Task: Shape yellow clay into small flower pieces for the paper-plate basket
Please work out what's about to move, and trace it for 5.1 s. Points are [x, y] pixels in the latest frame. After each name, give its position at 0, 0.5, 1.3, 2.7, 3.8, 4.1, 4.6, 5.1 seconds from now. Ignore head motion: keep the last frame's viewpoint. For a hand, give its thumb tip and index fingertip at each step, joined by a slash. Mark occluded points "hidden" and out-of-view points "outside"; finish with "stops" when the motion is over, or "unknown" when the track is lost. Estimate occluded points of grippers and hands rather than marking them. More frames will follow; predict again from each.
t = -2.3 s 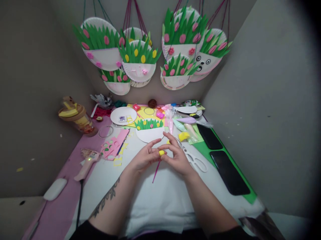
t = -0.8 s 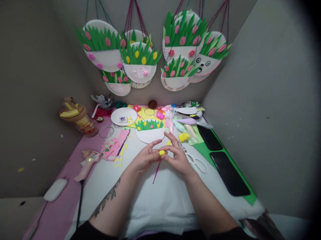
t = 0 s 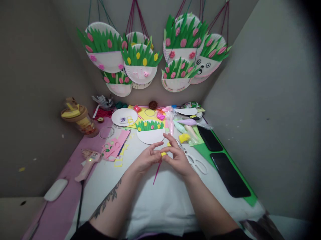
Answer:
small yellow clay ball: [164, 154] [162, 154] [164, 154] [162, 152] [148, 138] [149, 137] [149, 139] [154, 144]
magenta sculpting tool: [157, 172] [157, 172] [157, 172] [157, 172] [157, 172] [157, 176] [172, 142] [176, 151]
left hand: [162, 154]/[163, 143] [161, 154]/[163, 142] [161, 154]/[162, 142] [161, 151]/[161, 141] [147, 139]/[147, 135] [148, 138]/[148, 133] [148, 141]/[149, 135] [154, 145]/[155, 140]
right hand: [162, 156]/[159, 153] [160, 157]/[158, 153] [159, 158]/[158, 154] [161, 155]/[158, 147] [168, 157]/[165, 157] [159, 168]/[159, 171] [173, 145]/[171, 145] [175, 152]/[171, 149]

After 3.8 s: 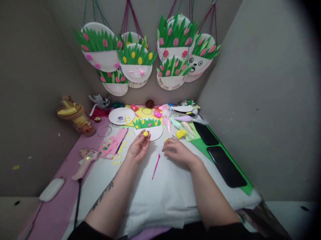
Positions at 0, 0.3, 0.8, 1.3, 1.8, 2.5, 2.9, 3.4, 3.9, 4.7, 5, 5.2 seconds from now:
small yellow clay ball: [145, 134] [146, 133] [146, 135] [151, 139] [155, 141] stops
magenta sculpting tool: [156, 167] [155, 170] [168, 136] [172, 143] [170, 145] [170, 147] stops
left hand: [145, 135]/[144, 131] [145, 134]/[145, 130] [145, 137]/[146, 132] [151, 140]/[152, 135] [154, 143]/[155, 137] stops
right hand: [166, 152]/[163, 152] [157, 164]/[157, 166] [170, 139]/[168, 139] [172, 145]/[168, 142] [165, 145]/[162, 143] [164, 147]/[162, 144] stops

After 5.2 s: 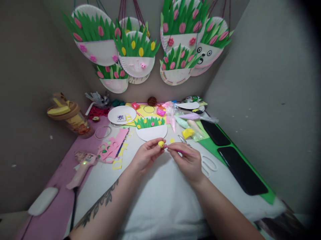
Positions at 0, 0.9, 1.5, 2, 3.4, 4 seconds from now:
small yellow clay ball: [161, 144] [161, 144] [161, 144] [154, 139] [153, 135] [153, 133]
magenta sculpting tool: [179, 151] [179, 152] [179, 152] [174, 145] [162, 166] [162, 166]
left hand: [161, 145]/[162, 139] [161, 145]/[162, 140] [162, 145]/[163, 140] [153, 140]/[155, 136] [142, 135]/[142, 133] [141, 136]/[142, 134]
right hand: [171, 150]/[168, 148] [171, 151]/[168, 148] [170, 151]/[167, 148] [171, 148]/[169, 148] [152, 138]/[152, 133] [152, 136]/[151, 131]

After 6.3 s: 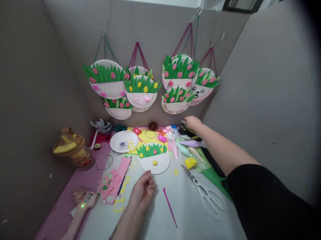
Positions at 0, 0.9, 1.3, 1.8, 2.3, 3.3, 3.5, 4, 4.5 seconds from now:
small bag of black clay: [183, 128] [180, 129] [157, 153] [162, 180] [156, 175] [168, 175] [168, 178] [168, 179] [165, 188]
left hand: [150, 174]/[149, 172] [152, 174]/[150, 175] [154, 173]/[152, 165] [166, 190]/[165, 175] [160, 177]/[158, 170] [168, 186]/[166, 190] [167, 186]/[165, 196] [167, 188]/[166, 195] [172, 197]/[167, 182]
right hand: [184, 124]/[184, 121] [180, 130]/[180, 128] [164, 154]/[161, 153] [173, 180]/[170, 179] [171, 180]/[168, 180] [172, 189]/[172, 193] [173, 187]/[173, 193] [175, 182]/[175, 187] [175, 184]/[178, 190]

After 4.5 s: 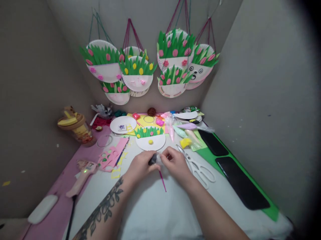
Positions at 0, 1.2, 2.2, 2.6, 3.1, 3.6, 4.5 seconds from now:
small bag of black clay: [154, 159] [154, 159] [154, 158] [153, 158] [152, 157] [151, 157] [147, 155]
left hand: [160, 165]/[158, 154] [160, 165]/[159, 160] [160, 165]/[158, 158] [159, 165]/[158, 156] [159, 164]/[157, 156] [158, 163]/[155, 156] [153, 159]/[151, 153]
right hand: [162, 154]/[165, 158] [159, 157]/[156, 157] [162, 154]/[160, 156] [166, 149]/[165, 151] [171, 144]/[170, 152] [168, 148]/[166, 150] [168, 148]/[166, 149]

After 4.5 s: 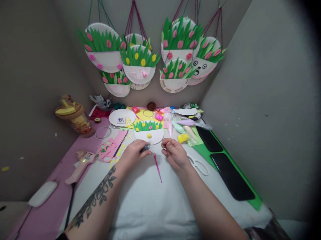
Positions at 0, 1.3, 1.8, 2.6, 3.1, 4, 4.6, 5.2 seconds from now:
small bag of black clay: [145, 148] [146, 148] [146, 149] [138, 142] stops
left hand: [151, 152]/[150, 146] [152, 153]/[150, 147] [151, 154]/[149, 147] [143, 145]/[141, 141] stops
right hand: [167, 142]/[164, 143] [170, 139]/[170, 140] [166, 142]/[168, 140] [166, 141]/[168, 141] [164, 136]/[163, 136] [155, 134]/[154, 134] stops

